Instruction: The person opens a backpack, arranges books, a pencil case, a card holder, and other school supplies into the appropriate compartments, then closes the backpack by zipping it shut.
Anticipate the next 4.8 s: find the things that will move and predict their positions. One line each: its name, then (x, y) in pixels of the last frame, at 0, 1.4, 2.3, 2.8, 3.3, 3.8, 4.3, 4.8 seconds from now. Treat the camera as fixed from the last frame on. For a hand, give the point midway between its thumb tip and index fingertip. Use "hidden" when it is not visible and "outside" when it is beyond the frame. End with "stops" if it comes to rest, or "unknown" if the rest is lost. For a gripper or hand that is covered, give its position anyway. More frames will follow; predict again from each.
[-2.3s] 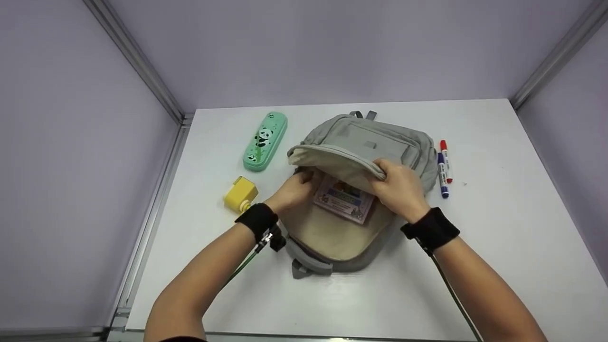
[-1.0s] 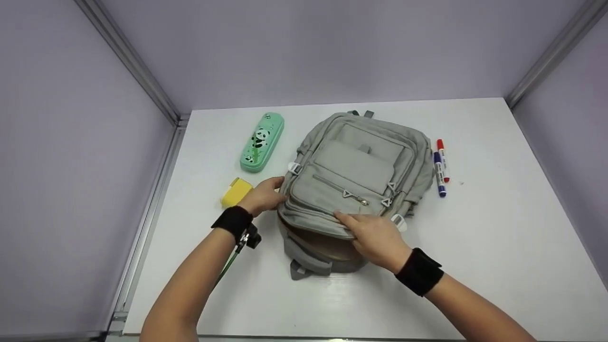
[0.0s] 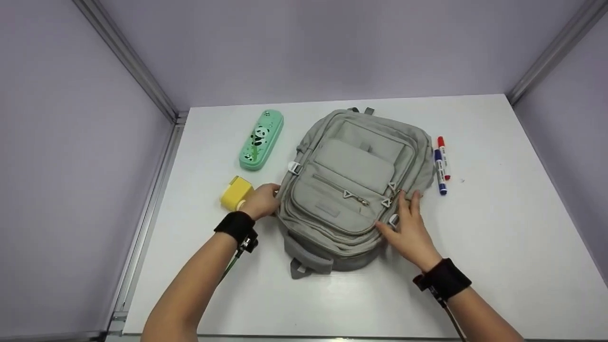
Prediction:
left hand: (283, 193) (302, 211) (295, 179) (295, 180) (294, 182) (292, 184) (290, 192) (289, 206)
right hand: (390, 205) (406, 180) (346, 166) (309, 175) (300, 182) stops

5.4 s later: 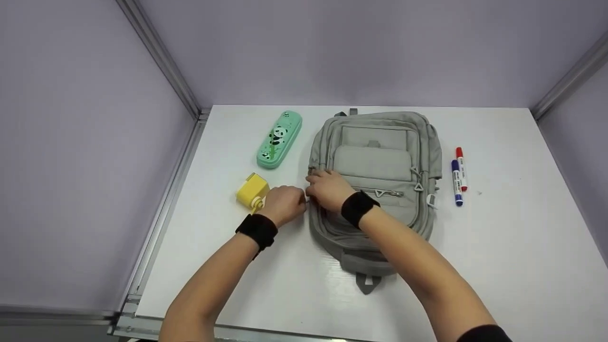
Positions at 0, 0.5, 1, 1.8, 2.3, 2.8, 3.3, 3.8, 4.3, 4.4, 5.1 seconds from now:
left hand: (302, 203) (303, 215) (307, 227) (301, 231) (307, 216) (310, 215) (311, 216) (324, 218) (326, 235) stops
right hand: (313, 192) (316, 190) (316, 190) (314, 226) (311, 227) (317, 238) (335, 244) (343, 245) (348, 246) (353, 245) (376, 244)

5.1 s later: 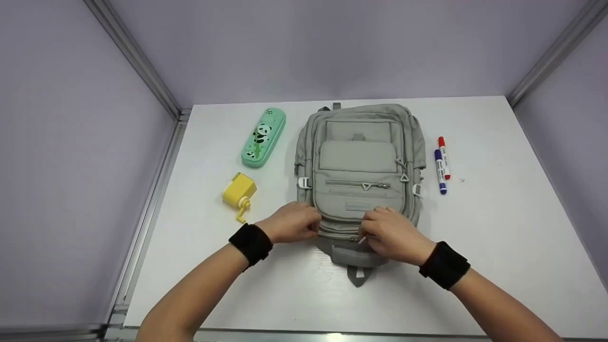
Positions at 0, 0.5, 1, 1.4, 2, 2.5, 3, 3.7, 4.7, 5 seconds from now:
left hand: (315, 230) (315, 231) (331, 232) (355, 240) (357, 240) (357, 241) (357, 241) (352, 239) (389, 236) (386, 233)
right hand: (365, 236) (376, 236) (375, 236) (370, 239) (364, 241) (371, 243) (382, 241) (398, 235) (402, 237) (405, 235)

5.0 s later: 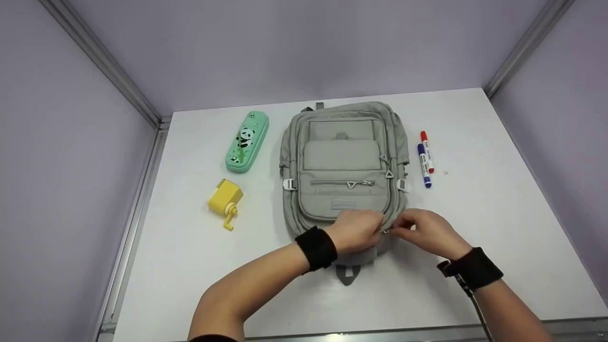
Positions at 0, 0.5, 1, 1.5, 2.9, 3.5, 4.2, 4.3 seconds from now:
left hand: (375, 230) (372, 228) (372, 229) (379, 232) (384, 215) stops
right hand: (394, 230) (402, 217) (405, 214) (404, 214) (408, 197) (410, 190) (412, 177) (412, 175)

